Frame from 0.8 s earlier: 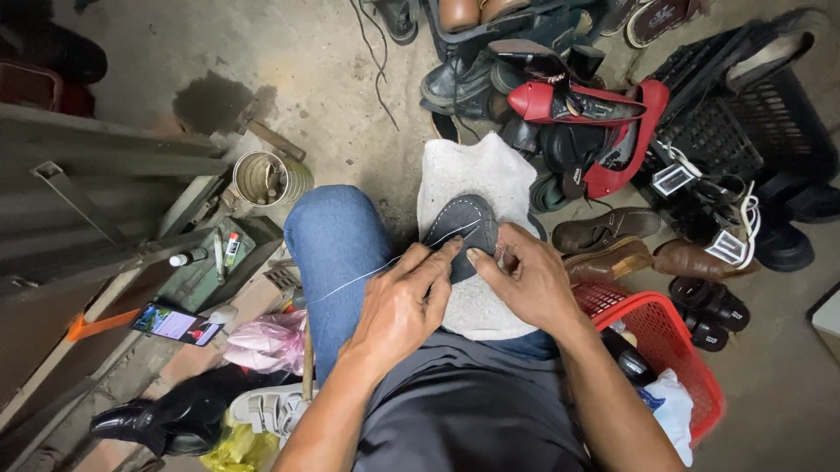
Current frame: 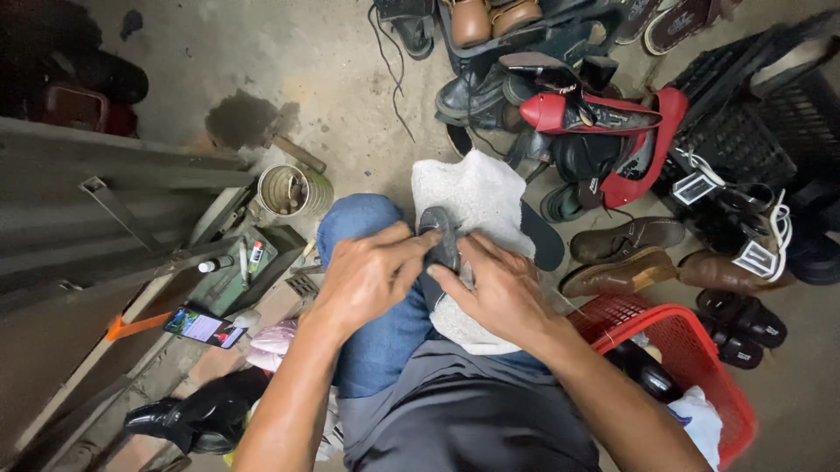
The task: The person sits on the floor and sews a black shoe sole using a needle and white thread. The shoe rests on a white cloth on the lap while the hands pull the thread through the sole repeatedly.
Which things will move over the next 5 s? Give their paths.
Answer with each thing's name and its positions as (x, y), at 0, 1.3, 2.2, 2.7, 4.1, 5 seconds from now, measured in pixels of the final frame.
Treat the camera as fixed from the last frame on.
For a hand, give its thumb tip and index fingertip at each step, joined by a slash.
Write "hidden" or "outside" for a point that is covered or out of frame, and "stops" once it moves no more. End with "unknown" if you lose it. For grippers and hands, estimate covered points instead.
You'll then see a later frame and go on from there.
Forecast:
black shoe sole: (438, 246) (421, 262) (415, 266) (423, 262) (430, 260) (444, 241)
white thread: hidden (437, 248) (444, 243) (434, 248) (404, 260) (428, 247)
metal stitching needle: hidden (411, 248) (408, 250) (414, 249) (412, 249) (440, 246)
left hand: (417, 251)/(436, 247) (410, 255)/(400, 263) (389, 258)/(400, 264) (405, 252)/(402, 266) (388, 265)/(374, 238) (437, 283)/(437, 289)
right hand: (438, 270)/(463, 266) (453, 257)/(436, 220) (507, 210)/(493, 208) (450, 257)/(432, 238) (422, 301)/(446, 233) (445, 257)/(473, 278)

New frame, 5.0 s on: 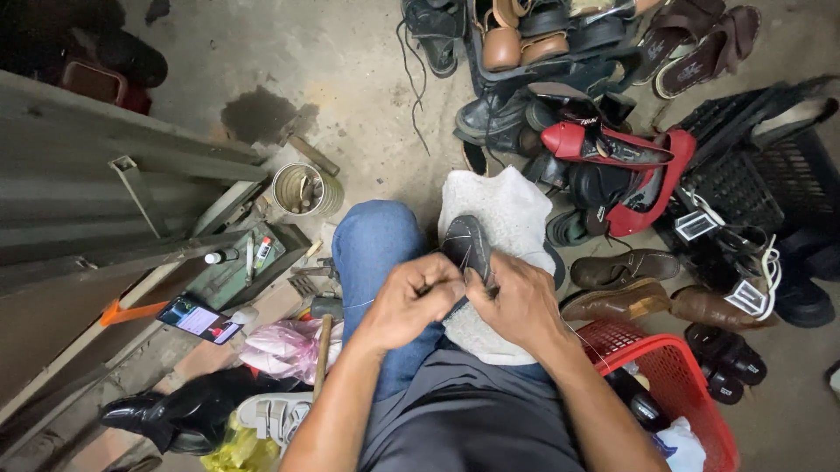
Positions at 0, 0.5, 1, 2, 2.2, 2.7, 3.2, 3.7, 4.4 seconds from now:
black shoe sole: (466, 252) (472, 253) (452, 269) (456, 266) (466, 258) (484, 258) (489, 250) (484, 252) (453, 248)
white thread: (453, 256) (459, 237) (389, 285) (440, 265) (371, 300) (396, 283) (405, 279) (398, 281) hidden
metal stitching needle: (466, 256) (463, 247) (457, 252) (445, 262) (458, 259) (476, 246) (494, 254) (488, 253) hidden
left hand: (459, 292)/(459, 298) (458, 254)/(458, 250) (262, 375)/(257, 380) (444, 278)/(450, 265) (451, 278)/(461, 261) (457, 273)/(465, 253) (476, 286)/(490, 267) (466, 285)/(484, 268) (436, 258)/(453, 237)
right hand: (468, 268)/(493, 290) (468, 268)/(493, 290) (500, 267)/(514, 291) (494, 266)/(487, 242) (460, 298)/(489, 288) (493, 276)/(515, 288) (501, 271)/(521, 286) (492, 265)/(515, 282) (454, 270)/(474, 261)

